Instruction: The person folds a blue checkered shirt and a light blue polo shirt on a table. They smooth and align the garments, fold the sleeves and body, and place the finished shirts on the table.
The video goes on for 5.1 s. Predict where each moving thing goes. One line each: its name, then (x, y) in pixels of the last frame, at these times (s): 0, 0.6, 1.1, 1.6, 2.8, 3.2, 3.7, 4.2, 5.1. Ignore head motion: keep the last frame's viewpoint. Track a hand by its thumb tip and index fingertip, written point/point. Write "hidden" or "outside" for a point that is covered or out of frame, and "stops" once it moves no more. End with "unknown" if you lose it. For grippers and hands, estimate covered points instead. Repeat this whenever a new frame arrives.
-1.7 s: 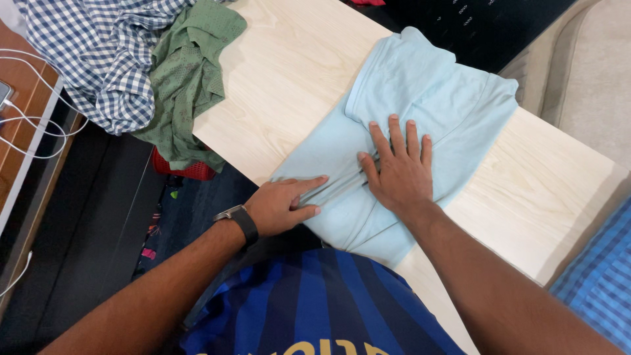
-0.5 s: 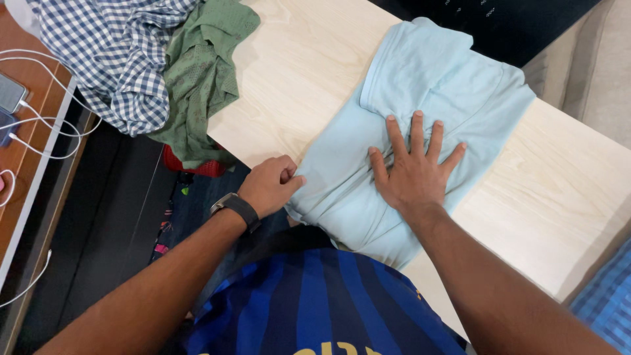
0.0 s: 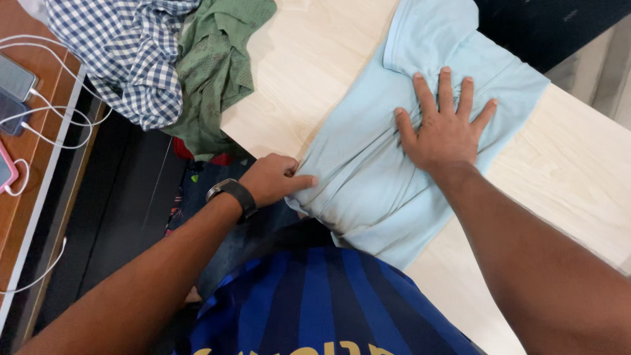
light blue polo shirt: (404, 133) (391, 130) (380, 135) (368, 147) (342, 166) (347, 166) (358, 164) (352, 163) (343, 172)
left hand: (314, 183)/(288, 185) (277, 220)/(270, 219) (266, 234)/(265, 222) (266, 229)/(269, 226) (235, 225)/(239, 217) (232, 230)/(237, 220) (235, 234)/(238, 227) (229, 245)/(235, 234) (240, 173)/(245, 190)
right hand: (399, 113)/(418, 76) (394, 119)/(412, 89) (369, 188)/(388, 159) (325, 246)/(334, 263) (290, 275)/(303, 266) (291, 282)/(305, 268) (299, 281)/(313, 272) (292, 293)/(310, 270) (344, 242)/(338, 235)

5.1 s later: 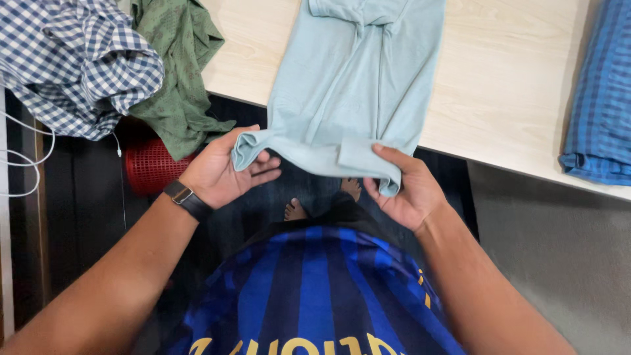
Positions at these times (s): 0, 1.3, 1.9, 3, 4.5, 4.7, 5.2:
light blue polo shirt: (353, 79) (363, 85) (361, 74) (367, 94) (372, 75) (363, 81) (347, 72)
left hand: (254, 126)/(265, 142) (276, 158)/(281, 171) (263, 110)/(266, 133) (288, 160)/(291, 159) (348, 141)/(347, 143) (358, 133)/(354, 137) (361, 135)/(354, 142)
right hand: (380, 146)/(369, 147) (389, 187)/(407, 162) (414, 150)/(426, 155) (412, 161)/(414, 157) (379, 159)/(389, 171) (378, 159)/(381, 167) (352, 167)/(352, 174)

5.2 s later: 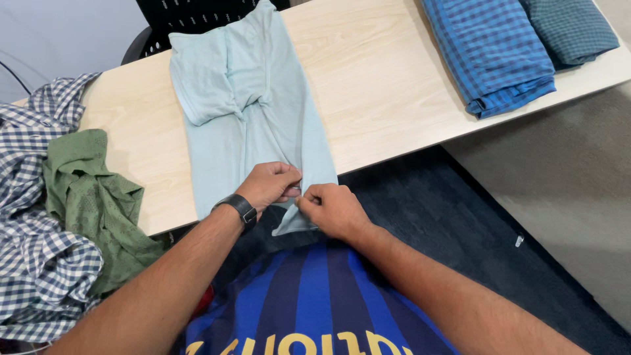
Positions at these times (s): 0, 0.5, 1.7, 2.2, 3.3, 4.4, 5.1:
light blue polo shirt: (256, 128) (260, 125) (265, 123) (265, 118) (273, 121) (259, 110) (266, 110)
left hand: (299, 170)/(299, 178) (285, 164)/(294, 173) (280, 213)/(273, 218) (268, 195)/(256, 201) (256, 230)/(257, 228) (254, 242)/(263, 236) (257, 245)/(262, 235)
right hand: (300, 202)/(306, 207) (299, 193)/(318, 207) (320, 219)/(324, 223) (334, 217)/(344, 216) (259, 205)/(279, 202) (248, 208)/(248, 209) (260, 239)/(271, 243)

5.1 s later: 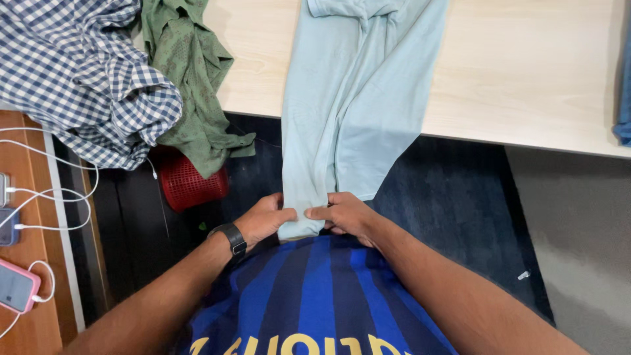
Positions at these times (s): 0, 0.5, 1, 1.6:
left hand: (296, 212)/(301, 202) (303, 206)/(301, 213) (287, 211)/(293, 204) (261, 202)/(270, 199)
right hand: (305, 211)/(311, 216) (325, 201)/(332, 215) (372, 167)/(394, 146) (342, 203)/(341, 200)

